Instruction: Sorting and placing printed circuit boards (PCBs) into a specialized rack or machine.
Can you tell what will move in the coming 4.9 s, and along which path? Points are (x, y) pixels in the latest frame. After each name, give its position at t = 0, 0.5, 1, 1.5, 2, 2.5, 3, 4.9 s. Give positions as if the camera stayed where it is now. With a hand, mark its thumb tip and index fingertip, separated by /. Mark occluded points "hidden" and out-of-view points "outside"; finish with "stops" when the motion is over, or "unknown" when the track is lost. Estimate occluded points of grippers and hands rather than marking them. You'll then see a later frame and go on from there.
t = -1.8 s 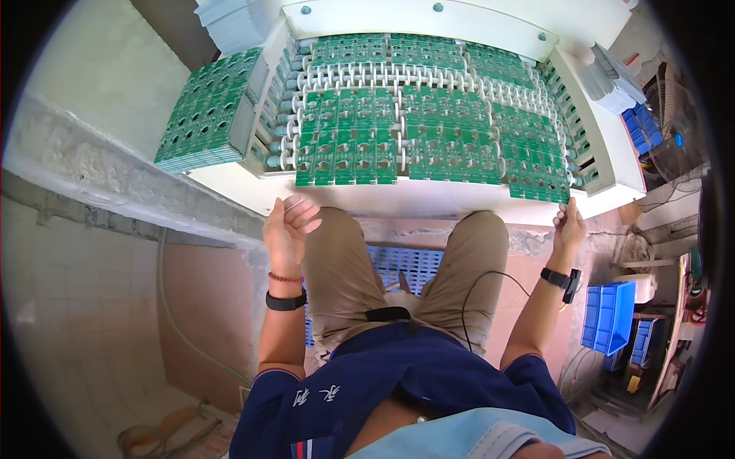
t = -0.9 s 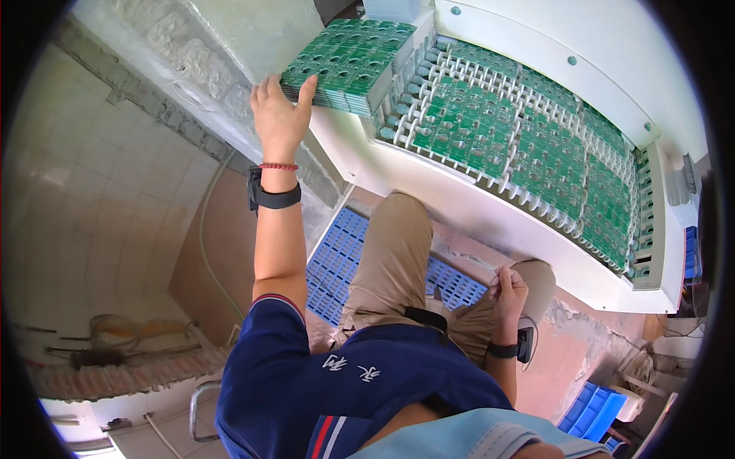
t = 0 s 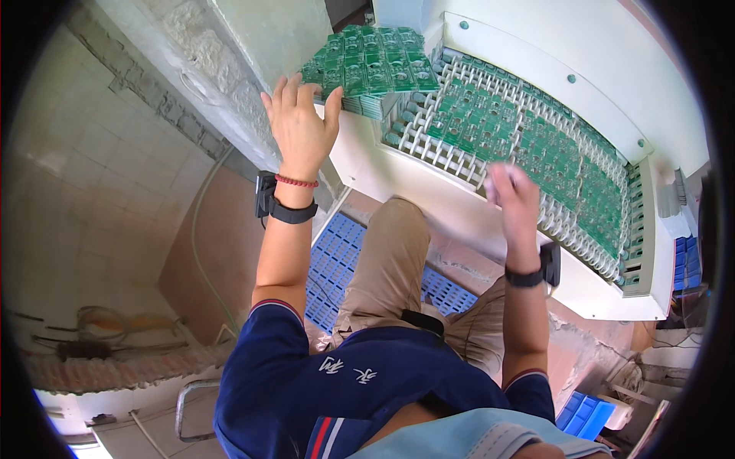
green circuit board panel: (379, 61) (377, 60) (372, 61) (369, 60) (443, 116) (539, 220) (567, 217) (596, 187)
green circuit board panel: hidden hidden hidden (345, 59) (420, 106) (520, 167) (512, 155) (473, 106)
green circuit board panel: hidden hidden hidden hidden (430, 119) (524, 214) (540, 197) (557, 131)
left hand: (339, 93)/(318, 87) (318, 86)/(293, 76) (316, 82)/(304, 81) (311, 84)/(295, 75) (346, 139)/(376, 137) (411, 189)/(425, 190) (407, 173)/(417, 177) (311, 85)/(294, 82)
right hand: (497, 167)/(489, 172) (428, 79)/(427, 88) (407, 84)/(407, 93) (410, 83)/(406, 88) (495, 169)/(490, 171) (554, 278)/(548, 273) (577, 274)/(572, 270) (542, 270)/(535, 270)

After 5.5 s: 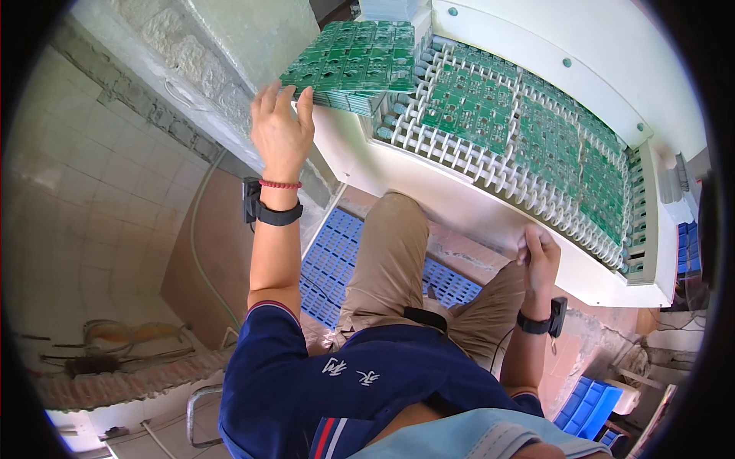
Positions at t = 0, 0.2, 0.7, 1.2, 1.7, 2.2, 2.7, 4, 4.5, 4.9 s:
green circuit board panel: (358, 57) (354, 58) (359, 59) (430, 122) (481, 192) (534, 200) (559, 213) (608, 163) stops
green circuit board panel: hidden hidden (334, 61) (422, 120) (484, 186) (456, 162) (458, 150) (462, 115) stops
green circuit board panel: hidden hidden (349, 59) (425, 118) (505, 189) (554, 192) (548, 180) (570, 162) (542, 140) (542, 140)
left hand: (310, 92)/(292, 88) (310, 97)/(293, 91) (322, 106)/(304, 93) (348, 159)/(375, 146) (430, 221)/(445, 210) (395, 188)/(408, 182) (397, 171)/(406, 166) (365, 186)/(380, 189) (295, 141)/(297, 131) (283, 87)/(268, 85)
right hand: (532, 228)/(524, 232) (499, 158)/(493, 165) (420, 72)/(415, 81) (499, 179)/(487, 183) (517, 256)/(510, 258) (559, 259)/(550, 261) (584, 266)/(577, 267) (554, 222)/(553, 206) (553, 237)/(555, 228) (535, 247)/(538, 240)

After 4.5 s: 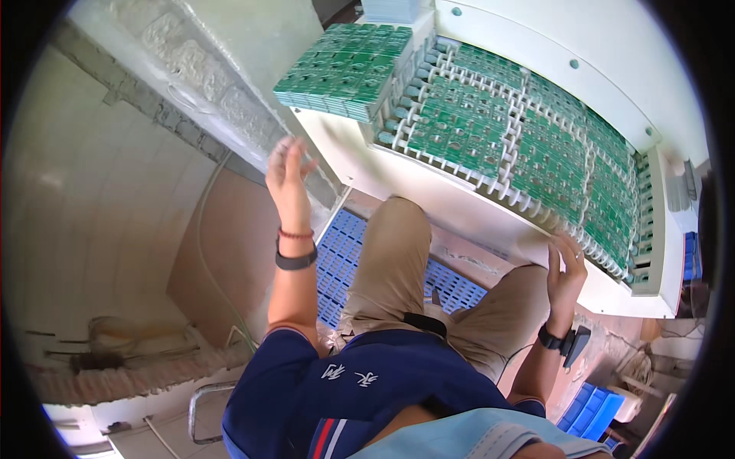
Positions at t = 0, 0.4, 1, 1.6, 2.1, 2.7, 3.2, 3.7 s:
green circuit board panel: (347, 62) (347, 62) (343, 66) (350, 65) (451, 134) (485, 212) (547, 241) (541, 209)
green circuit board panel: hidden hidden hidden (329, 70) (445, 134) (496, 213) (467, 188) (468, 172)
green circuit board panel: hidden hidden hidden (344, 66) (448, 134) (486, 210) (547, 237) (536, 199)
left hand: (292, 149)/(294, 139) (280, 94)/(266, 91) (291, 101)/(271, 96) (301, 107)/(285, 99) (350, 184)/(362, 165) (411, 235)/(431, 239) (380, 212)/(391, 213) (383, 187)/(394, 189)
right hand: (556, 246)/(558, 237) (537, 257)/(540, 250) (494, 212)/(497, 206) (399, 81)/(403, 94) (508, 198)/(499, 202) (510, 269)/(504, 267) (568, 297)/(559, 295) (569, 259)/(559, 256)

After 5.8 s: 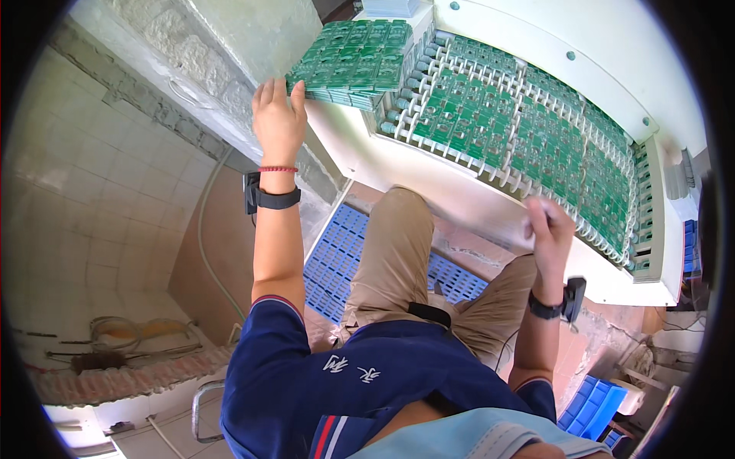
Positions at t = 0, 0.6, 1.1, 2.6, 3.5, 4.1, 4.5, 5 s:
green circuit board panel: (356, 55) (362, 56) (497, 181) (559, 215) (588, 224) (612, 168) stops
green circuit board panel: hidden (348, 56) (491, 180) (470, 173) (470, 145) (471, 118) stops
green circuit board panel: hidden (356, 58) (481, 184) (561, 211) (551, 181) (557, 156) stops
left hand: (302, 86)/(282, 78) (318, 101)/(302, 94) (413, 220)/(438, 215) (397, 201)/(408, 198) (397, 167)/(407, 163) (380, 183)/(392, 182) (378, 185)/(390, 184) (308, 140)/(315, 134)
right hand: (532, 201)/(526, 209) (411, 76)/(408, 90) (525, 252)/(513, 246) (568, 283)/(560, 286) (600, 285)/(594, 284) (619, 290)/(614, 287) (617, 296)/(614, 292) (582, 251)/(576, 247)

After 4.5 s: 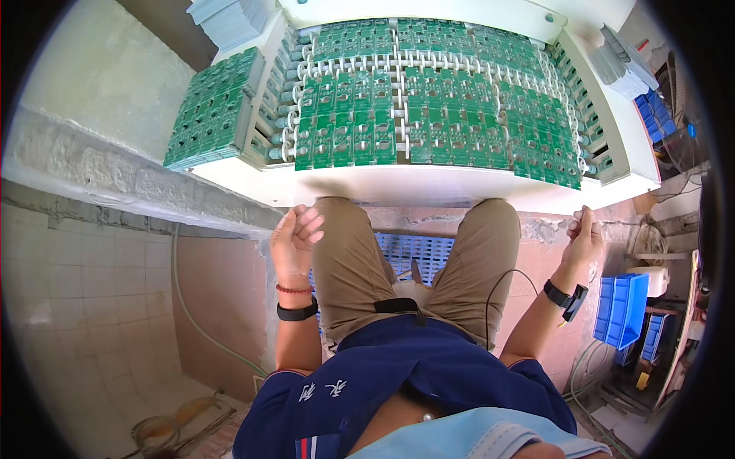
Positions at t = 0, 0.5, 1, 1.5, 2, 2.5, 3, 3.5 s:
green circuit board panel: (211, 107) (211, 107) (211, 107) (213, 109) (212, 110) (241, 114) (402, 188) (385, 196)
green circuit board panel: hidden hidden hidden hidden hidden (225, 124) (399, 188) (382, 196)
green circuit board panel: hidden hidden hidden hidden hidden (250, 110) (401, 187) (384, 195)
left hand: (289, 215)/(302, 208) (208, 207)/(213, 197) (175, 159)/(164, 160) (176, 159)/(164, 160) (186, 169)/(172, 168) (195, 192)/(197, 183) (335, 247)/(357, 235) (330, 253)/(348, 245)
right hand: (588, 211)/(583, 208) (524, 189)/(517, 186) (499, 201)/(493, 201) (474, 199)/(468, 200) (300, 112)/(307, 114) (289, 116)/(295, 128) (464, 234)/(455, 234) (444, 237)/(437, 238)

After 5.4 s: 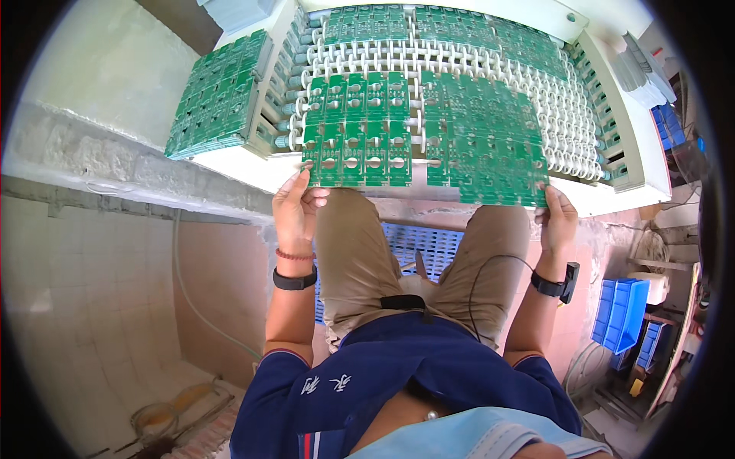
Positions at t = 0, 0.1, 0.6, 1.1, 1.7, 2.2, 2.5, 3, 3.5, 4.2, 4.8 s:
green circuit board panel: (501, 149) (525, 155) (570, 141) (504, 140) stops
green circuit board panel: (357, 129) (359, 125) (355, 58) stops
green circuit board panel: (462, 131) (462, 127) (446, 64) stops
green circuit board panel: (216, 93) (216, 93) (216, 93) (216, 93) (214, 96) (218, 96) (223, 94) (309, 101) (416, 185) (407, 178) (483, 149)
green circuit board panel: hidden hidden hidden hidden hidden hidden (203, 110) (291, 110) (412, 186) (403, 178) (352, 146)
left hand: (304, 173)/(311, 167) (300, 174)/(309, 169) (291, 197)/(303, 194) (173, 184)/(176, 175) (178, 152)/(168, 152) (184, 158)/(172, 157) (191, 159)/(180, 157) (234, 210)/(240, 196) (351, 241)/(378, 231) (357, 232)/(363, 221) (303, 188)/(309, 181)
right hand: (549, 188)/(542, 186) (566, 199)/(560, 195) (598, 187)/(593, 184) (597, 208)/(591, 204) (446, 166)/(444, 163) (263, 97)/(276, 97) (272, 94)/(282, 98) (390, 131)/(386, 124) (482, 237)/(472, 229) (477, 227)/(471, 223) (538, 198)/(529, 201)

